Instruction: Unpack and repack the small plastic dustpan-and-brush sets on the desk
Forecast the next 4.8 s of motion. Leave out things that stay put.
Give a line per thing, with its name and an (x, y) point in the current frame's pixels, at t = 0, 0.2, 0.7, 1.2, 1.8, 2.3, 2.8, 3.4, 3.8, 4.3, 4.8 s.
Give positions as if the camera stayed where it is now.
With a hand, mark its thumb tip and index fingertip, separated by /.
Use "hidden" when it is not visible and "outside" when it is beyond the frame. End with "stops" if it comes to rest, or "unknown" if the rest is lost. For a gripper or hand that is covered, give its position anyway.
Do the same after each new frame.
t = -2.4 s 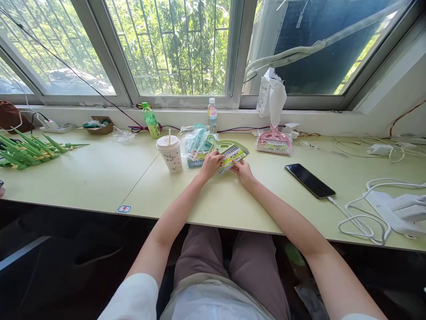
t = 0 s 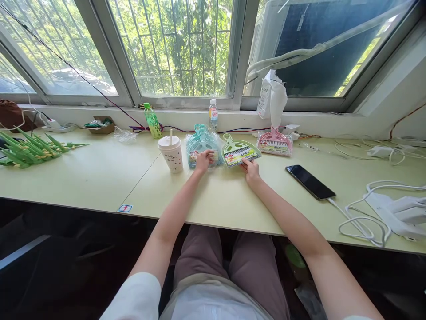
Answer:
green dustpan-and-brush set: (239, 151) (239, 151) (240, 150) (239, 152) (239, 150) (224, 155) (223, 157) (229, 160) (229, 158) (230, 150) (230, 153)
clear plastic packaging bag: (204, 147) (204, 146) (205, 148) (204, 147) (207, 149) (201, 147) (201, 145) (204, 142) (209, 142) (210, 132) (214, 136)
left hand: (210, 156)/(215, 152) (211, 160)/(216, 153) (213, 165)/(215, 163) (215, 165)/(218, 155) (205, 153)/(208, 151) (197, 150)/(200, 148) (202, 156)/(205, 155) (202, 148)/(203, 147) (219, 154)/(222, 151) (208, 146)/(193, 135) (216, 153)/(214, 141)
right hand: (242, 158)/(245, 158) (241, 158)/(245, 158) (243, 158)/(245, 157) (242, 157)/(245, 157) (242, 157)/(244, 156) (234, 160)/(233, 157) (235, 160)/(232, 157) (238, 162)/(237, 159) stops

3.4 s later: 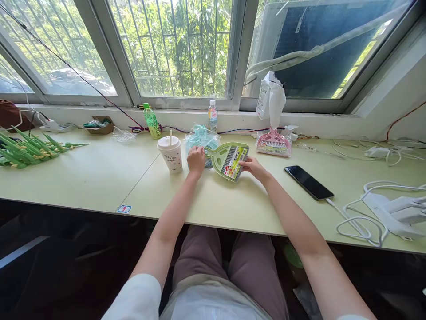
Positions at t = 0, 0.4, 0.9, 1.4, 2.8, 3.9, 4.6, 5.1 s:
green dustpan-and-brush set: (228, 160) (229, 159) (230, 151) (230, 154) (231, 150) (232, 148) (231, 148) (231, 154)
clear plastic packaging bag: (203, 142) (208, 143) (210, 132) (213, 136) (224, 139) (229, 139) (229, 142) (228, 150)
left hand: (202, 149)/(203, 147) (218, 154)/(221, 151) (207, 146)/(193, 136) (215, 154)/(214, 141) (220, 152)/(220, 151) (224, 154)/(220, 149) (216, 147)/(207, 142) (215, 148)/(211, 144)

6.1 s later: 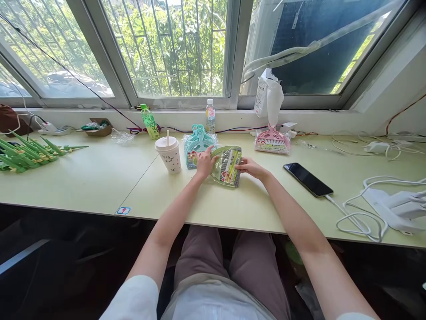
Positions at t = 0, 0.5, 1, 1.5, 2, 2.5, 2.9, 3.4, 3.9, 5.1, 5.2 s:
green dustpan-and-brush set: (225, 165) (232, 149) (231, 147) (230, 148) (227, 151) (224, 154) (221, 153) (223, 152) (225, 152) (234, 147) (234, 147)
clear plastic packaging bag: (223, 164) (230, 144) (231, 143) (230, 144) (227, 147) (224, 151) (221, 152) (223, 151) (225, 150) (234, 146) (234, 145)
left hand: (218, 154)/(214, 145) (213, 147)/(201, 139) (228, 158)/(223, 153) (227, 159)/(223, 153) (220, 157)/(217, 152) (215, 156)/(218, 153) (211, 152)/(216, 153) (213, 153)/(217, 153) (216, 164)/(216, 160) (226, 161)/(225, 150) (227, 161)/(227, 154)
right hand: (234, 167)/(231, 162) (237, 155)/(238, 153) (235, 155)/(237, 153) (239, 151)/(238, 154) (242, 150)/(240, 155) (243, 155)/(239, 149) (239, 156)/(234, 152) (240, 153)/(237, 156) (241, 152)/(238, 153) (247, 154)/(249, 150) (247, 153)/(249, 150)

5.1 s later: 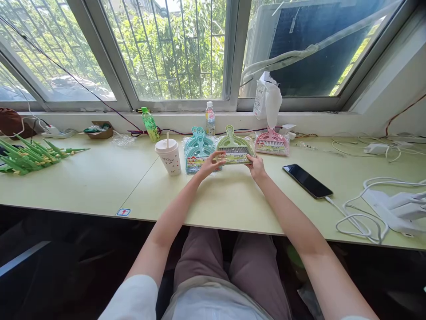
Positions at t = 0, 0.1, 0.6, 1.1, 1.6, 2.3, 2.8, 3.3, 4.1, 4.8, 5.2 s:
green dustpan-and-brush set: (233, 149) (233, 149) (231, 150) (225, 155) (225, 156) (224, 157) (229, 152) (238, 148) (233, 152) (224, 157) (220, 161)
clear plastic packaging bag: (233, 148) (233, 147) (231, 148) (224, 154) (225, 154) (224, 155) (229, 151) (238, 147) (233, 151) (224, 155) (219, 159)
left hand: (226, 162)/(225, 152) (226, 163)/(226, 156) (220, 156)/(221, 161) (210, 151)/(213, 160) (212, 159)/(210, 151) (210, 160)/(207, 151) (220, 163)/(213, 150) (210, 173)/(219, 158) (207, 166)/(211, 168) (204, 163)/(206, 161) (199, 159)/(199, 155)
right hand: (246, 156)/(248, 152) (246, 155)/(248, 152) (242, 157)/(245, 154) (233, 161)/(238, 159) (234, 163)/(241, 159) (230, 163)/(237, 157) (237, 163)/(243, 154) (246, 160)/(253, 153) (242, 162)/(247, 153) (234, 164)/(239, 155) (231, 167)/(234, 158)

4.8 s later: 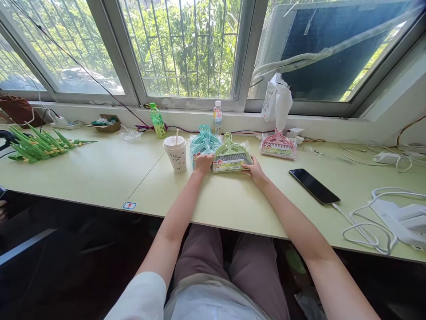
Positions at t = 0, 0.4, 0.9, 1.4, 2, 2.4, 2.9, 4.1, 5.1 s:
green dustpan-and-brush set: (231, 156) (227, 160) (214, 159) (208, 154) (204, 154) (205, 152) (205, 151) (203, 159) (203, 159)
clear plastic packaging bag: (231, 155) (227, 158) (214, 157) (208, 152) (203, 152) (205, 151) (205, 149) (204, 157) (204, 157)
pink dustpan-and-brush set in clear wrap: (278, 147) (278, 147) (278, 147) (278, 147) (278, 147) (278, 148) (258, 162) (246, 162) (234, 155)
yellow-green printed label card: hidden hidden hidden hidden (279, 154) (281, 154) (258, 168) (248, 169) (236, 165)
left hand: (210, 161)/(212, 160) (206, 157)/(206, 153) (210, 156)/(205, 146) (216, 164)/(216, 166) (211, 164)/(213, 165) (210, 164)/(212, 164) (211, 164)/(213, 165) (228, 157)/(228, 167) (225, 157)/(224, 152)
right hand: (241, 165)/(245, 156) (237, 167)/(241, 158) (220, 170)/(228, 159) (220, 164)/(226, 155) (259, 159)/(263, 154) (258, 156)/(264, 151) (256, 165)/(258, 163) (265, 157)/(265, 159) (241, 170)/(243, 175)

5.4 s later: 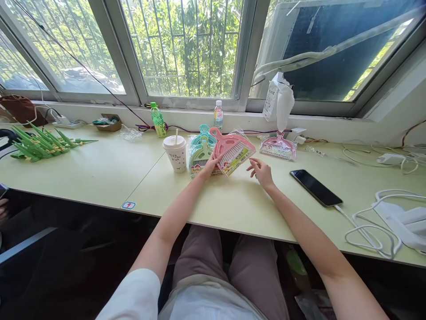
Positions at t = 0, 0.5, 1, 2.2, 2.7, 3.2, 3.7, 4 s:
pink dustpan-and-brush set in clear wrap: (232, 151) (235, 153) (230, 149) (234, 151) (237, 156) (235, 161) (240, 170) (240, 169)
yellow-green printed label card: (236, 161) (239, 173) (251, 167) (274, 174) (274, 174) (274, 174) hidden hidden
left hand: (224, 156)/(222, 150) (226, 158)/(224, 151) (221, 153)/(219, 149) (226, 156)/(224, 147) (223, 151)/(232, 156) (210, 146)/(218, 150) (226, 157)/(225, 160) (224, 157)/(223, 158)

